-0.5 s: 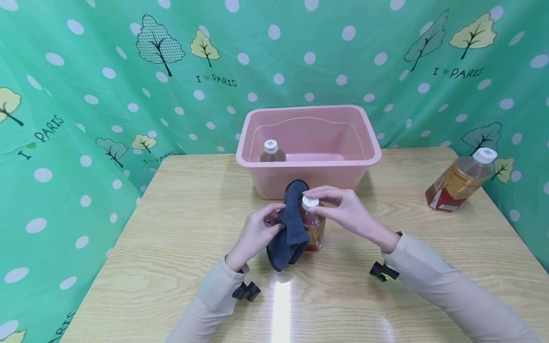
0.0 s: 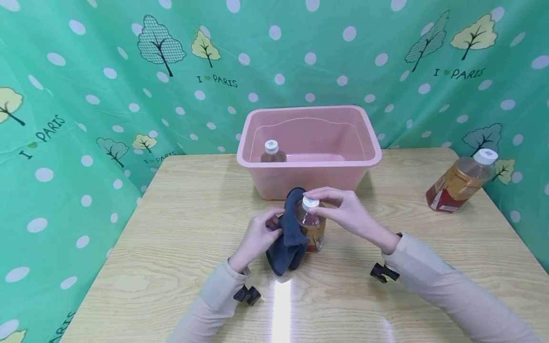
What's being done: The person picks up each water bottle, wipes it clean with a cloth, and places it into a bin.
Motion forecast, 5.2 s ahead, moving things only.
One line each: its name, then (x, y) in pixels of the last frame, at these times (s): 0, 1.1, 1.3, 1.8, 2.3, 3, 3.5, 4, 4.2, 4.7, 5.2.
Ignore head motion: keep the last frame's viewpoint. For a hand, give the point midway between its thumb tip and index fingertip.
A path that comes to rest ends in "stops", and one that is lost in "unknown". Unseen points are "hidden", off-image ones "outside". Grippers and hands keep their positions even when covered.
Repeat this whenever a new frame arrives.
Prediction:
dark gray cloth: (288, 236) (283, 245) (286, 240) (289, 234) (288, 237) (283, 247) (284, 247) (287, 239) (289, 234) (290, 234) (286, 244)

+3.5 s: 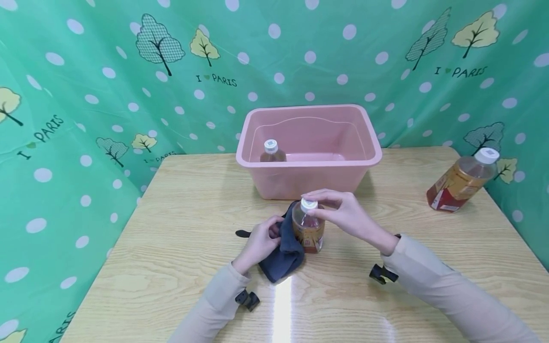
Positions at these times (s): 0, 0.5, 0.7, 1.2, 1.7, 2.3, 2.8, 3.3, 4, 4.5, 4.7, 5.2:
dark gray cloth: (283, 247) (286, 239) (288, 235) (289, 234) (285, 244) (283, 249) (282, 249) (281, 248) (277, 247) (275, 245) (274, 244) (277, 236)
left hand: (281, 232) (278, 227) (279, 223) (280, 222) (280, 229) (279, 234) (279, 236) (275, 236) (269, 235) (267, 234) (266, 233) (267, 225)

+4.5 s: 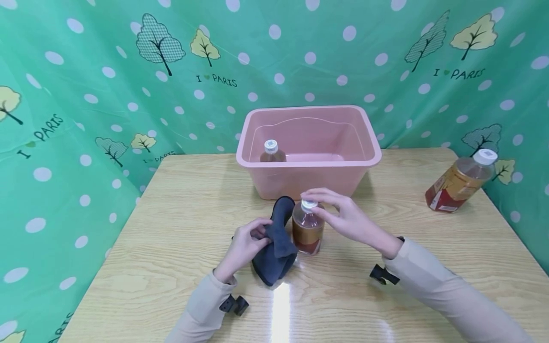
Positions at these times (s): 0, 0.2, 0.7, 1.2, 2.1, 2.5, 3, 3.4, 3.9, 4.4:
dark gray cloth: (275, 245) (274, 244) (277, 236) (284, 232) (287, 238) (285, 243) (283, 248) (283, 243) (287, 234) (287, 237)
left hand: (267, 234) (266, 233) (267, 225) (275, 219) (280, 225) (280, 228) (281, 233) (279, 228) stops

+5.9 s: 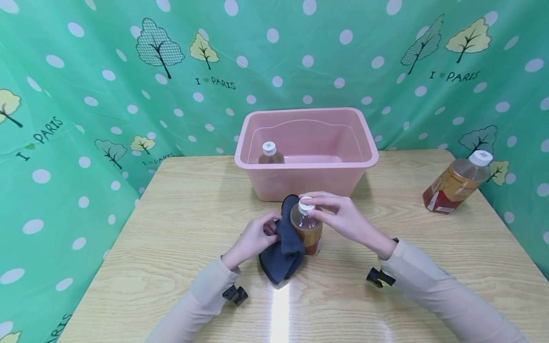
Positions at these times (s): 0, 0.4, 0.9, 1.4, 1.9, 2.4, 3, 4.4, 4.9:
left hand: (277, 231) (277, 224) (278, 227) (278, 232) (278, 234) (278, 234) (272, 234) (265, 229) (272, 224)

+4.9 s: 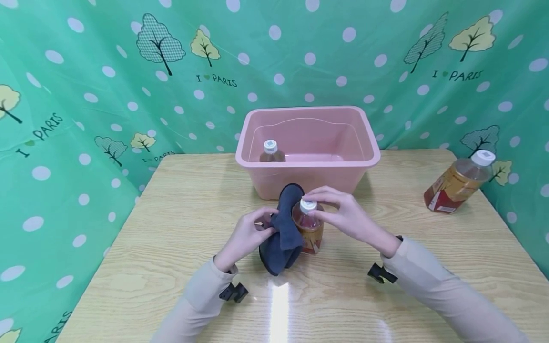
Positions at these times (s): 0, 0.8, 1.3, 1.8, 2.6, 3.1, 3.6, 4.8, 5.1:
dark gray cloth: (281, 233) (285, 241) (282, 248) (281, 248) (286, 232) (286, 240) (283, 247) (286, 234) (287, 235)
left hand: (273, 223) (278, 227) (278, 234) (278, 236) (276, 221) (278, 227) (278, 233) (278, 223) (278, 224)

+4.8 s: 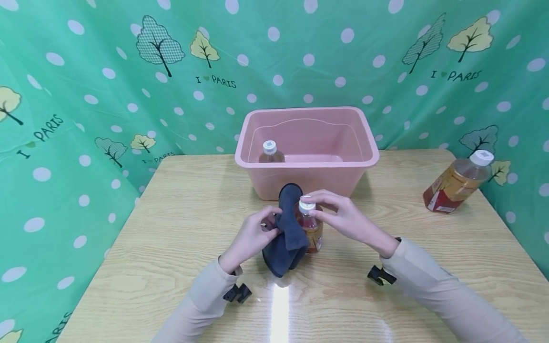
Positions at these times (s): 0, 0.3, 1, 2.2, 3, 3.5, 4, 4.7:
tea bottle with white cap: (311, 227) (310, 227) (308, 226) (311, 210) (311, 142) (309, 111) (305, 120) (301, 148)
dark gray cloth: (286, 234) (286, 235) (283, 244) (278, 248) stops
left hand: (277, 223) (278, 225) (278, 230) (272, 236) (269, 237) stops
right hand: (304, 209) (304, 209) (305, 208) (307, 184) (313, 91) (312, 56) (302, 76) (296, 117)

